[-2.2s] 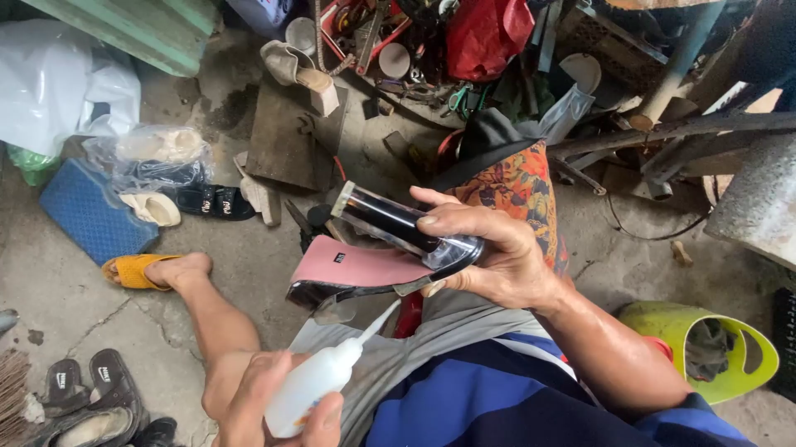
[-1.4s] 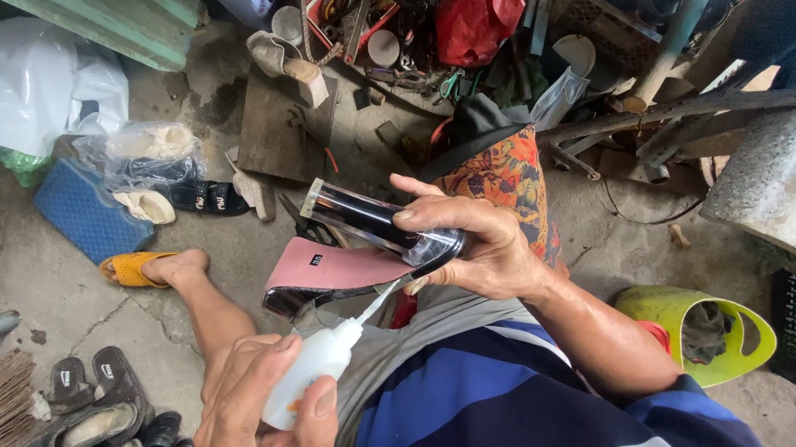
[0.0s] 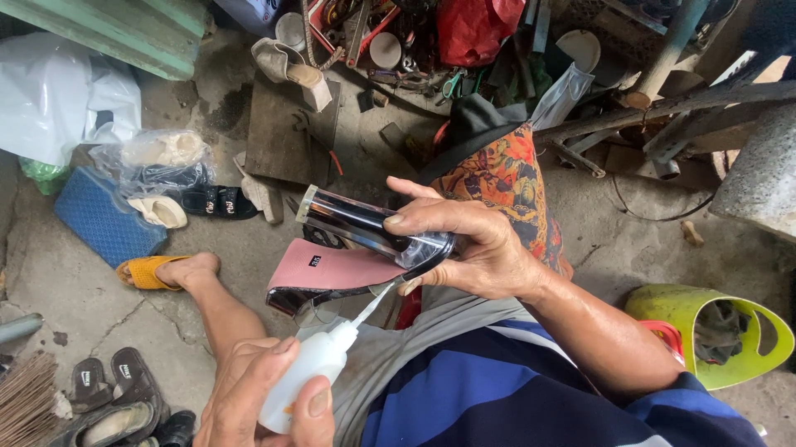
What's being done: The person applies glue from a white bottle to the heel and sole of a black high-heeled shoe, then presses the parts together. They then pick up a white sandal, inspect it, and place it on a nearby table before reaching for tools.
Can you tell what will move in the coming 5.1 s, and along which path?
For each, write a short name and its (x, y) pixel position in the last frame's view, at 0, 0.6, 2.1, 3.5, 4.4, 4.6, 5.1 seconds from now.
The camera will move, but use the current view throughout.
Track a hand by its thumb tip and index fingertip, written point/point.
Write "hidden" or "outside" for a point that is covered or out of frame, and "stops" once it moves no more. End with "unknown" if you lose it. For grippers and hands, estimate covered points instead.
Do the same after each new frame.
black high-heeled shoe with pink sole: (358, 266) (357, 267) (373, 271) (377, 258) stops
white glue bottle: (308, 372) (312, 366) (297, 384) (280, 376) (282, 361) (260, 373) (261, 360)
left hand: (315, 376)/(279, 351) (318, 372)/(285, 342) (301, 390)/(274, 354) (281, 383)/(256, 352) (286, 363)/(261, 334) (258, 382)/(228, 352) (259, 365)/(236, 339)
right hand: (414, 289)/(400, 226) (414, 290)/(400, 226) (440, 282)/(427, 208) (448, 272)/(435, 191) (442, 267)/(424, 198) stops

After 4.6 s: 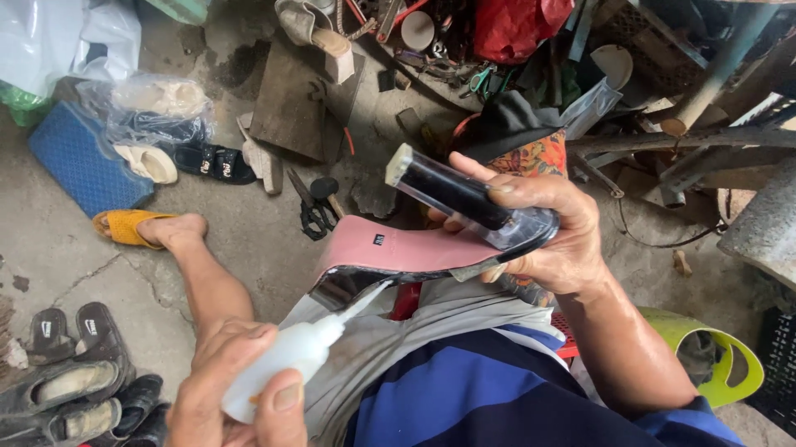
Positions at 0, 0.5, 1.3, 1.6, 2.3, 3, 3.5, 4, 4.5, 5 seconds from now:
black high-heeled shoe with pink sole: (429, 253) (425, 253) (442, 243) (444, 242) (474, 224) (470, 216) (473, 203) (471, 197) (454, 226) (447, 233)
white glue bottle: (285, 364) (284, 349) (261, 346) (262, 338) (265, 343) (265, 342) (268, 334) (263, 336) (301, 340) (320, 328)
left hand: (282, 374)/(251, 336) (283, 354)/(258, 323) (259, 349)/(234, 322) (261, 344)/(234, 312) (268, 348)/(236, 317) (267, 347)/(240, 316) (272, 341)/(242, 308) (261, 341)/(237, 313) (306, 348)/(277, 313) (323, 334)/(294, 300)
right hand: (502, 271)/(498, 196) (497, 275)/(495, 200) (517, 281)/(527, 180) (519, 277)/(532, 180) (532, 209)/(572, 162) (545, 222)/(561, 136) (539, 209)/(546, 123) (539, 199)/(546, 119) (525, 253)/(548, 159) (523, 263)/(532, 176)

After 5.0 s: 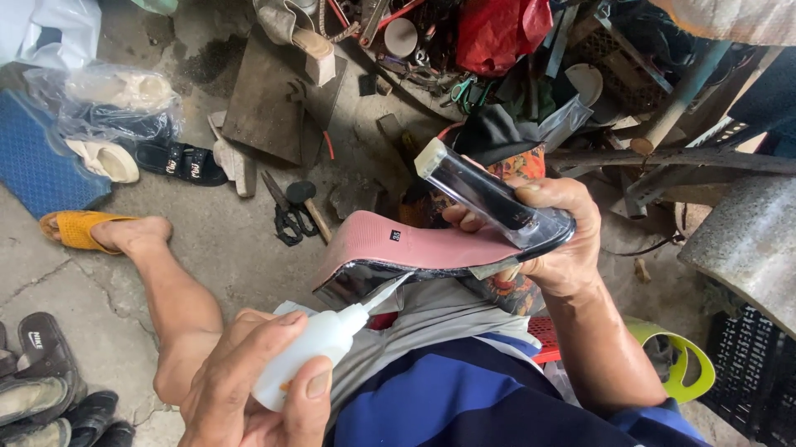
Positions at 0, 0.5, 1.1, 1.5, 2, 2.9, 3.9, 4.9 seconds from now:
black high-heeled shoe with pink sole: (442, 251) (444, 249) (452, 236) (413, 220) (307, 266) (340, 276) (337, 295) (337, 296)
white glue bottle: (311, 353) (311, 348) (283, 357) (200, 304) (129, 274) (194, 385) (305, 358) (303, 354)
left hand: (315, 360)/(284, 323) (316, 352)/(288, 317) (287, 361)/(259, 330) (198, 337)/(188, 281) (110, 297)/(153, 256) (199, 390)/(157, 379) (318, 366)/(279, 342) (317, 358)/(282, 338)
right hand: (517, 283)/(528, 197) (520, 278)/(530, 196) (519, 259)/(545, 169) (487, 230)/(491, 153) (416, 309)/(401, 229) (398, 263)/(393, 250) (397, 294)/(390, 271) (402, 290)/(391, 269)

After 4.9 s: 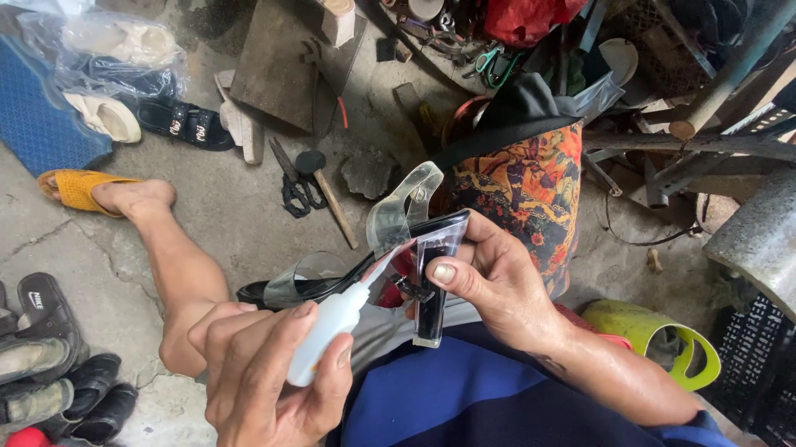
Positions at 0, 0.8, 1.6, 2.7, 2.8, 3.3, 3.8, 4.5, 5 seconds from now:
black high-heeled shoe with pink sole: (363, 271) (372, 258) (381, 253) (400, 243) (401, 243) (403, 241) (406, 234) (409, 229) (414, 224)
white glue bottle: (327, 330) (333, 319) (340, 314) (348, 319) (349, 318) (348, 310) (338, 315) (325, 328) (330, 327)
left hand: (341, 336)/(306, 313) (349, 323)/(315, 298) (358, 317)/(326, 291) (363, 319)/(330, 287) (363, 320)/(330, 284) (361, 311)/(332, 279) (351, 315)/(322, 286) (339, 330)/(310, 302) (342, 329)/(314, 298)
right hand: (436, 268)/(420, 245) (456, 251)/(429, 230) (464, 246)/(438, 226) (492, 230)/(466, 220) (494, 231)/(467, 221) (494, 231)/(469, 218) (502, 233)/(481, 212) (511, 224)/(491, 207) (513, 225)/(499, 204)

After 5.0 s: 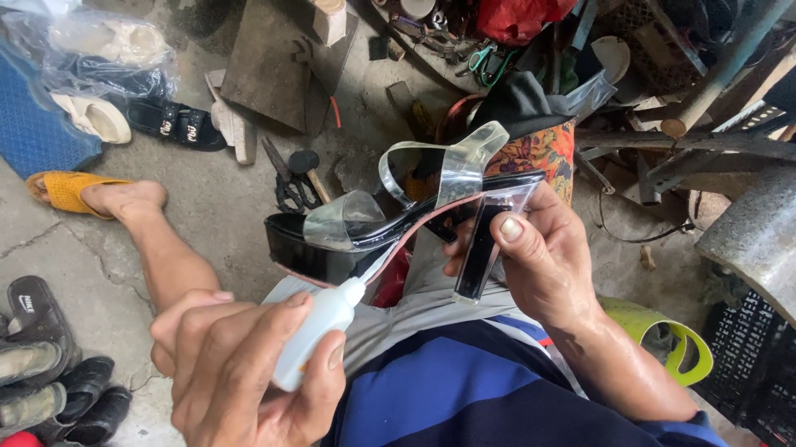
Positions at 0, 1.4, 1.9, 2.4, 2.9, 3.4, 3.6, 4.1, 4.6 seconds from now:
black high-heeled shoe with pink sole: (404, 225) (418, 222) (423, 216) (426, 219) (425, 219) (427, 223) (429, 223) (429, 215) (433, 213)
white glue bottle: (317, 332) (306, 327) (266, 347) (273, 336) (244, 339) (243, 330) (239, 335) (309, 344) (320, 341)
left hand: (330, 333)/(301, 303) (319, 324)/(293, 300) (279, 347)/(250, 319) (282, 335)/(258, 305) (251, 341)/(223, 310) (249, 332)/(225, 302) (246, 339)/(221, 303) (320, 342)/(299, 314) (331, 336)/(313, 309)
right hand: (503, 226)/(490, 204) (508, 221)/(495, 195) (514, 214)/(501, 189) (519, 213)/(503, 183) (509, 192)/(475, 187) (512, 195)/(481, 195) (514, 198)/(481, 192) (515, 212)/(500, 181) (518, 218)/(504, 168)

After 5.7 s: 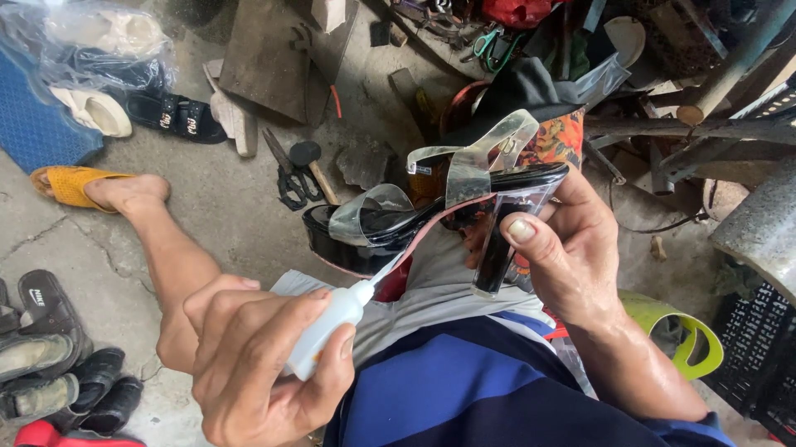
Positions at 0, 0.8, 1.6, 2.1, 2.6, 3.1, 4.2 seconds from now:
black high-heeled shoe with pink sole: (429, 211) (419, 214) (354, 220) (355, 226) (353, 211) (391, 122) (336, 80)
white glue bottle: (327, 327) (208, 369) (266, 364) (305, 342) (295, 315) (172, 245) (242, 41)
left hand: (341, 321)/(321, 298) (207, 372)/(187, 338) (284, 371)/(226, 373) (320, 343)/(278, 334) (312, 319)/(278, 304) (188, 251)/(134, 226) (229, 104)/(191, 84)
right hand: (508, 224)/(500, 164) (503, 163)/(465, 184) (443, 212)/(412, 210) (445, 233)/(424, 216) (435, 221)/(417, 202) (455, 128)/(441, 126) (389, 58)/(378, 74)

